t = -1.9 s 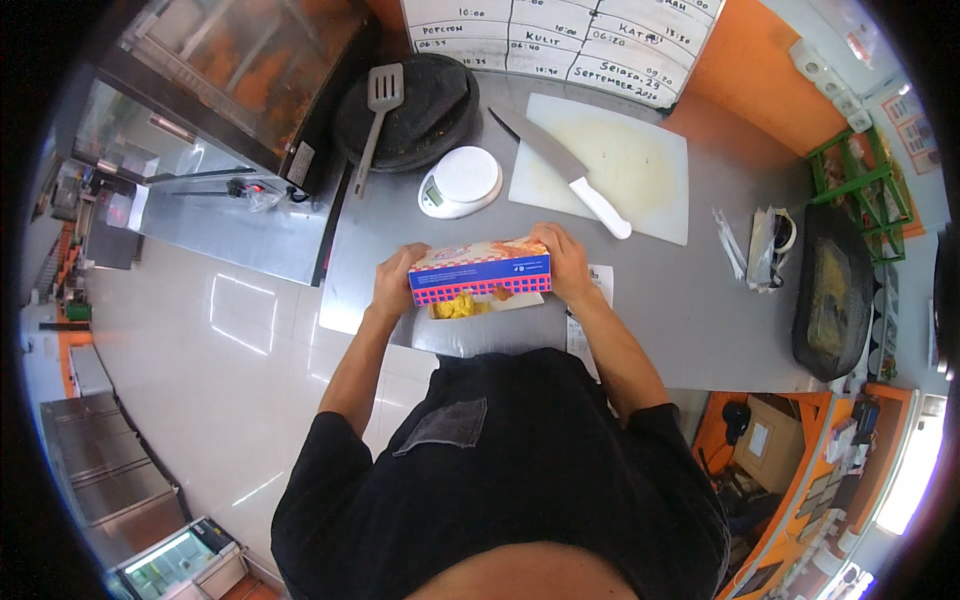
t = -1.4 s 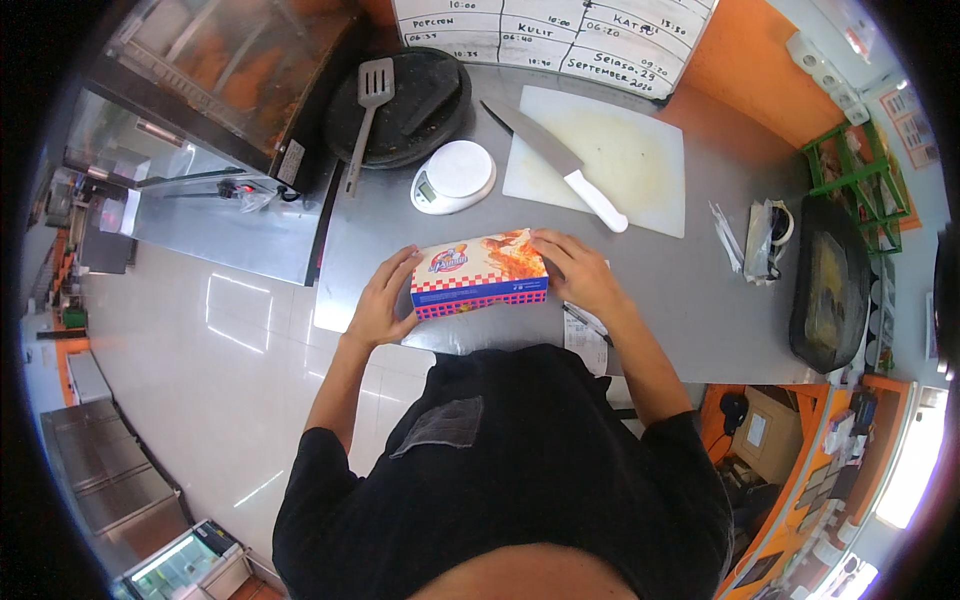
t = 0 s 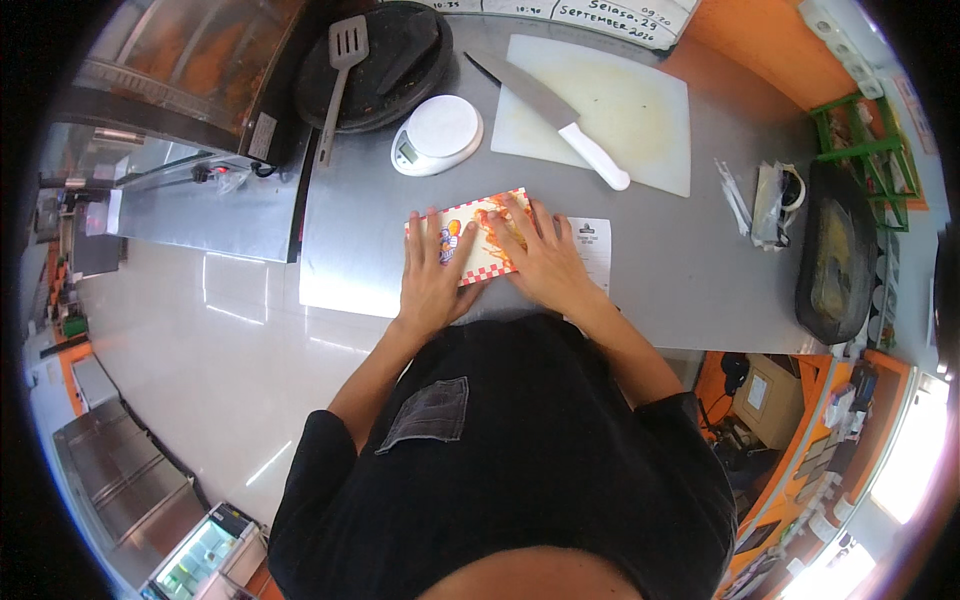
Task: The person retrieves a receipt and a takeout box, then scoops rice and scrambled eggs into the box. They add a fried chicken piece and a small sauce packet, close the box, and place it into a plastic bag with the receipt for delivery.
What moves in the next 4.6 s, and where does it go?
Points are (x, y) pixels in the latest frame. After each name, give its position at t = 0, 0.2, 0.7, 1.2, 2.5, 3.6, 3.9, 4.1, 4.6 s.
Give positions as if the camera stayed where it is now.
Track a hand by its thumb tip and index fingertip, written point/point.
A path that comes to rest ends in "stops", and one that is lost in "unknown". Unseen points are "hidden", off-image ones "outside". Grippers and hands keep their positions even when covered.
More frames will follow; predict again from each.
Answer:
printed takeout box: (471, 240) (471, 239) (474, 233) (480, 225) (479, 224) (479, 225) (476, 226) (476, 226) (448, 265)
black pen: (597, 294) (597, 294) (597, 294) (597, 294) (529, 293) (519, 288) (519, 285) (550, 279) (584, 267)
left hand: (484, 277)/(474, 223) (477, 277)/(478, 226) (470, 275)/(476, 223) (474, 265)/(476, 215) (473, 264)/(474, 213) (474, 264)/(499, 224) (473, 264)/(501, 226) (481, 269)/(500, 226) (422, 324)/(458, 271)
right hand: (509, 265)/(498, 214) (508, 258)/(495, 214) (511, 287)/(504, 252) (503, 290)/(498, 266) (518, 297)/(525, 290) (507, 287)/(517, 280) (510, 289)/(519, 281) (538, 281)/(552, 273) (577, 276)/(574, 253)

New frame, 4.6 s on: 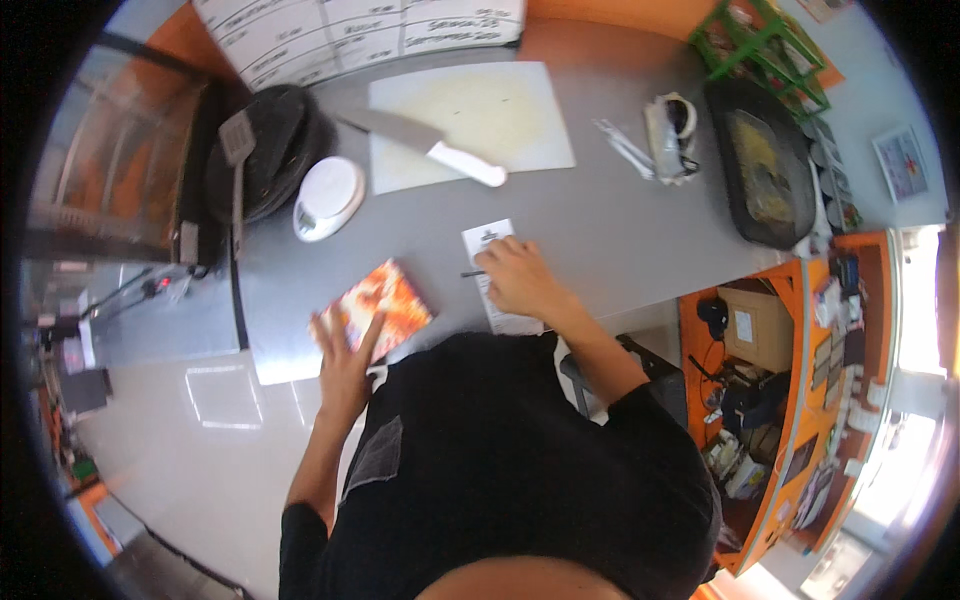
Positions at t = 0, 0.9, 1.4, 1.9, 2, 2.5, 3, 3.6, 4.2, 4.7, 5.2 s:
printed takeout box: (374, 312) (374, 292) (375, 282) (367, 276) (370, 273) (377, 265) (375, 264) (362, 259) (364, 266) (382, 269) (387, 268)
strip of clear tape: hidden hidden (674, 182) (691, 187) (646, 183) (407, 291) (403, 288) (399, 267) hidden hidden hidden
left hand: (371, 373)/(381, 314) (344, 354)/(365, 288) (349, 348)/(361, 273) (366, 339)/(364, 248) (373, 338)/(368, 246) (382, 329)/(372, 239) (380, 330)/(369, 241) (363, 321)/(361, 238) (367, 326)/(365, 241) (382, 329)/(373, 244) (389, 322)/(383, 265)
right hand: (495, 282)/(484, 261) (690, 151)/(685, 157) (682, 185)/(680, 181) (682, 191)/(686, 189) (637, 193)/(639, 189) (405, 293)/(409, 290) (391, 286)/(414, 291) (386, 279)/(411, 278) (389, 282)/(402, 221) (442, 195)/(465, 163) (509, 307)/(508, 291)

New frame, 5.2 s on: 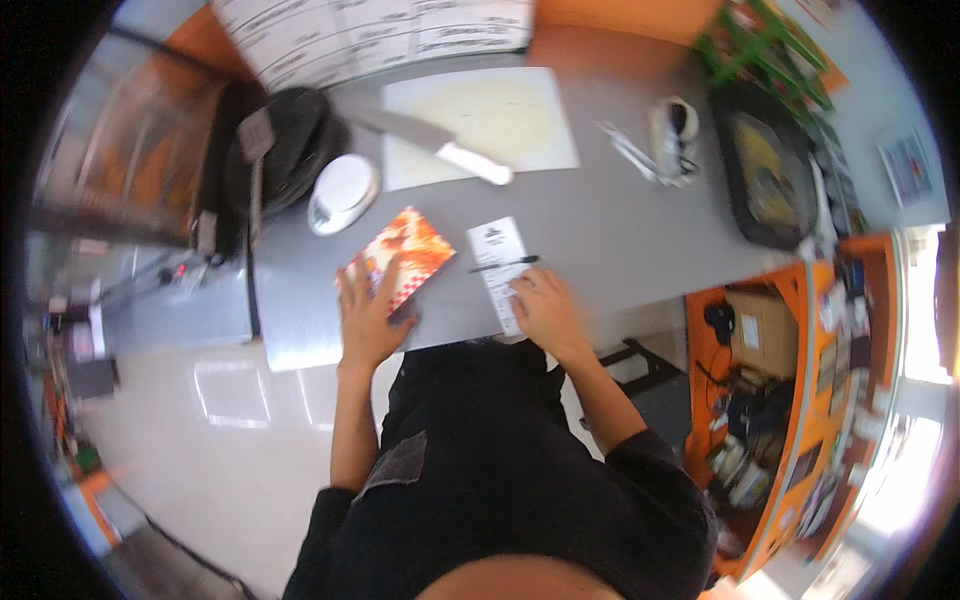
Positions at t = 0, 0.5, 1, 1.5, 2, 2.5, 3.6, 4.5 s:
printed takeout box: (398, 261) (378, 260) stops
clear plastic bag: hidden hidden (802, 190) (802, 190) (802, 190) (800, 184) (827, 200) (860, 217)
left hand: (399, 316)/(393, 261) (383, 298)/(382, 247) (718, 268)/(716, 262) (816, 200)/(813, 196) (794, 194)/(794, 196) (782, 193)/(788, 188) (817, 165)/(817, 164) (856, 180)/(861, 172)
right hand: (515, 301)/(515, 286) (573, 362)/(576, 356) (678, 349)/(679, 349) (653, 395)/(641, 401) (665, 405)/(651, 406) (704, 364)/(692, 365) (685, 374)/(676, 373) (828, 275)/(822, 270)

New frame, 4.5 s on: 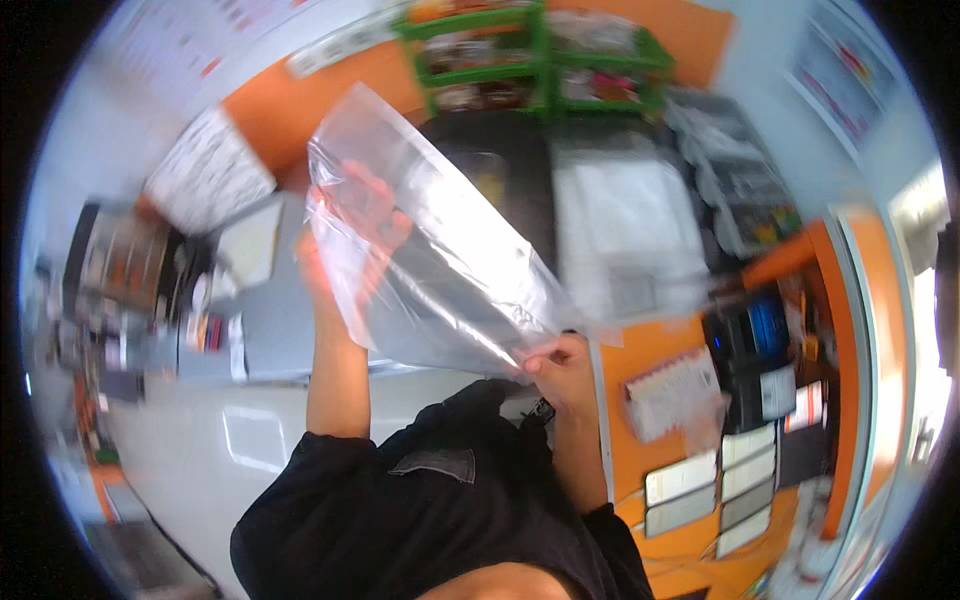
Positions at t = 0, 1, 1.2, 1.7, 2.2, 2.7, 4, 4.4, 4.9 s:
clear plastic bag: (442, 247) (262, 469) (246, 459) (203, 423) (190, 394) (202, 397) (220, 391) (227, 380) (230, 386)
left hand: (310, 212)/(321, 186) (241, 495)/(246, 495) (240, 484)/(245, 491) (189, 446)/(192, 460) (181, 393)/(176, 381) (183, 389)/(182, 379) (187, 387)/(190, 383) (200, 385)/(197, 363) (199, 392)/(200, 378)
right hand: (524, 367)/(523, 357) (262, 449)/(272, 434) (233, 431)/(237, 422) (204, 389)/(204, 383) (185, 384)/(178, 379) (196, 391)/(194, 388) (220, 394)/(222, 386) (216, 386)/(213, 369) (220, 394)/(222, 374)

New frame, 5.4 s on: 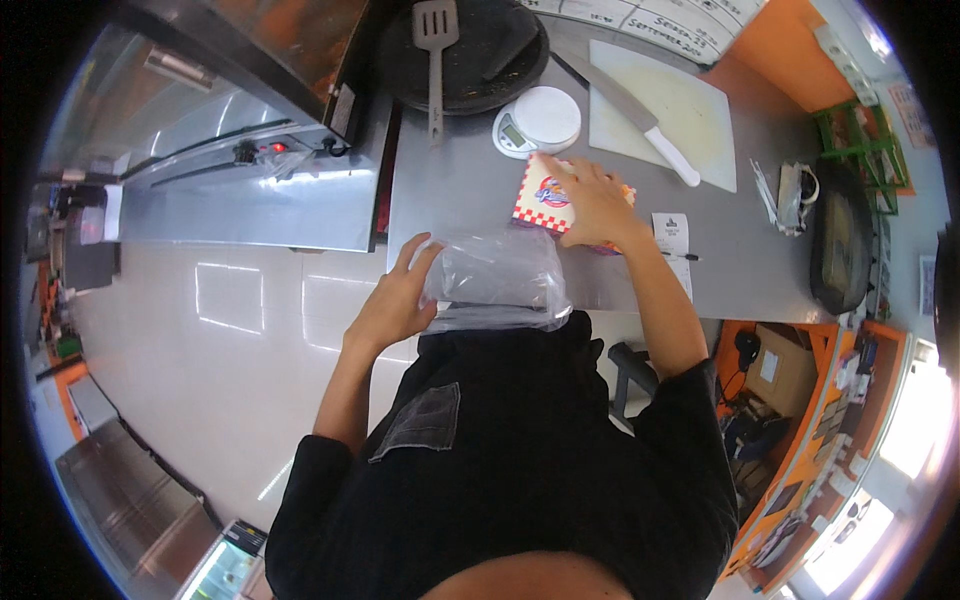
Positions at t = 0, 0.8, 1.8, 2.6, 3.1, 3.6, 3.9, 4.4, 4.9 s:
printed takeout box: (573, 204) (504, 268) (523, 268) (574, 225) (559, 220) stops
clear plastic bag: (497, 280) (495, 289) (519, 259) (562, 202) stops
left hand: (432, 305)/(442, 251) (456, 308)/(461, 247) (438, 280)/(444, 222) (422, 205)/(434, 212) (337, 195)/(342, 172) (685, 102)/(661, 83) (805, 193)/(807, 190) (832, 241)/(831, 240) (869, 242)/(870, 241)
right hand: (575, 242)/(550, 158) (505, 305)/(466, 241) (558, 262)/(540, 216) (687, 152)/(690, 138) (773, 299)/(780, 289) (837, 321)/(840, 320) (867, 280)/(866, 280) (839, 176)/(837, 171) (850, 181)/(853, 177)

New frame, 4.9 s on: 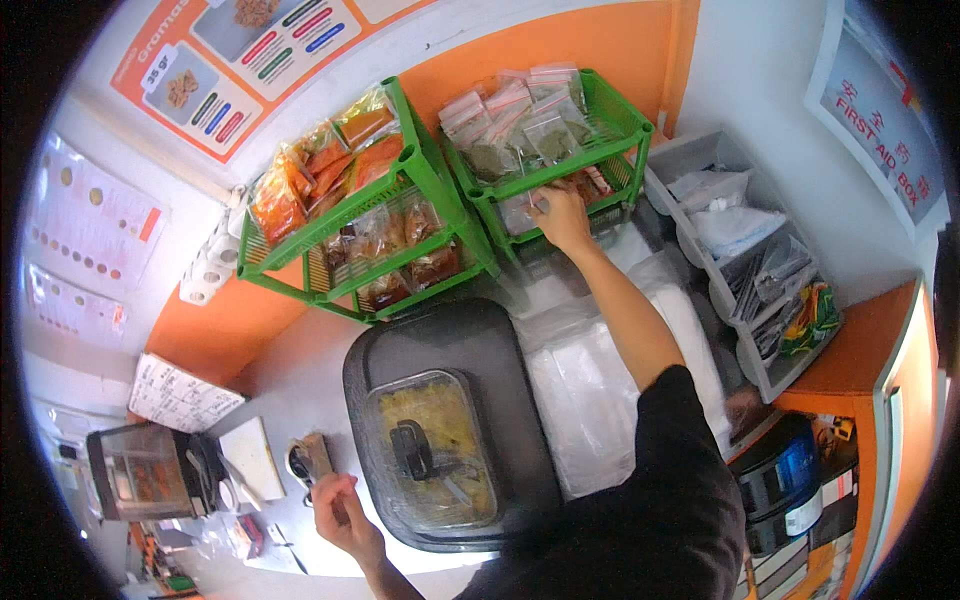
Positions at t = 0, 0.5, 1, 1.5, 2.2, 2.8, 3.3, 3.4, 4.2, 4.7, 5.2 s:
black pen: (282, 544) (282, 544) (282, 544) (282, 544) (282, 544) (282, 544) (282, 544) (282, 544) (277, 512) (231, 540) (231, 540)
white paper receipt: (282, 543) (282, 543) (282, 543) (282, 543) (282, 543) (282, 543) (282, 543) (282, 543) (314, 557) hidden hidden
small clear sauce packet: (537, 207) (512, 373) (435, 549) outside (211, 529) hidden hidden hidden hidden hidden hidden
left hand: (350, 484)/(350, 482) (517, 409)/(492, 375) (414, 568)/(406, 554) outside (209, 532)/(206, 535) (212, 554)/(212, 549) (211, 555)/(208, 547) (209, 554)/(207, 546) (209, 546)/(212, 540) (207, 548)/(211, 544) (199, 547)/(204, 543)
right hand: (531, 212)/(535, 195) (540, 388)/(554, 370) (450, 547)/(436, 526) outside (215, 530)/(210, 528) (247, 545)/(251, 540) (237, 546)/(233, 536) (259, 539)/(252, 528) (297, 515)/(293, 508) (226, 548)/(223, 545) (264, 548)/(255, 541)

